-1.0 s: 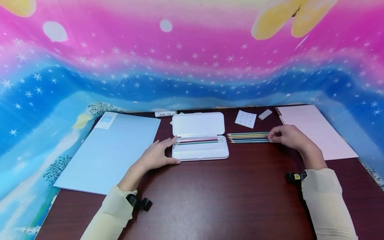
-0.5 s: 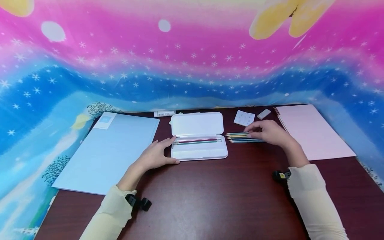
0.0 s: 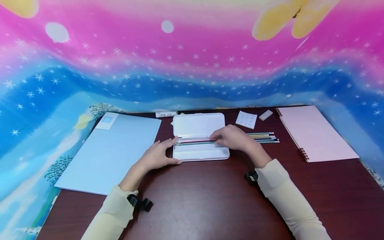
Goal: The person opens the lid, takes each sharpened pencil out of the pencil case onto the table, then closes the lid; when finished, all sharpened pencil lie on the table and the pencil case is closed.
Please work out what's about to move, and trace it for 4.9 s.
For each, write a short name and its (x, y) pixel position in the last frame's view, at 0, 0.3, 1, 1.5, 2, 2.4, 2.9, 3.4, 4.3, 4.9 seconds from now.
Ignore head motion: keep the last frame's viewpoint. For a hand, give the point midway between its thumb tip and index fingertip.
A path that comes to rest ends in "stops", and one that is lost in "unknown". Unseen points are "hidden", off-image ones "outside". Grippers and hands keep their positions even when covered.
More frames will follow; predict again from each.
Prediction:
red pencil: (199, 141) (199, 142) (199, 144) (209, 138) (245, 136) (253, 140) (254, 143) stops
right hand: (209, 141) (207, 143) (207, 146) (220, 137) (250, 136) (262, 140) (263, 142) (262, 143) (239, 135) (207, 144)

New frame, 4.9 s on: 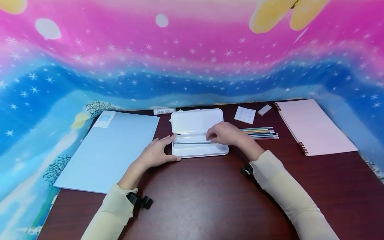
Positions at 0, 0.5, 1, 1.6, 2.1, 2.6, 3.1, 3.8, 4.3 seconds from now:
pale green pencil: (197, 143) (199, 140) (227, 132) (251, 137) (253, 140) (254, 140) (255, 141) stops
right hand: (206, 141) (208, 138) (239, 131) (260, 137) (262, 138) (264, 138) (265, 138) (233, 122) (214, 108)

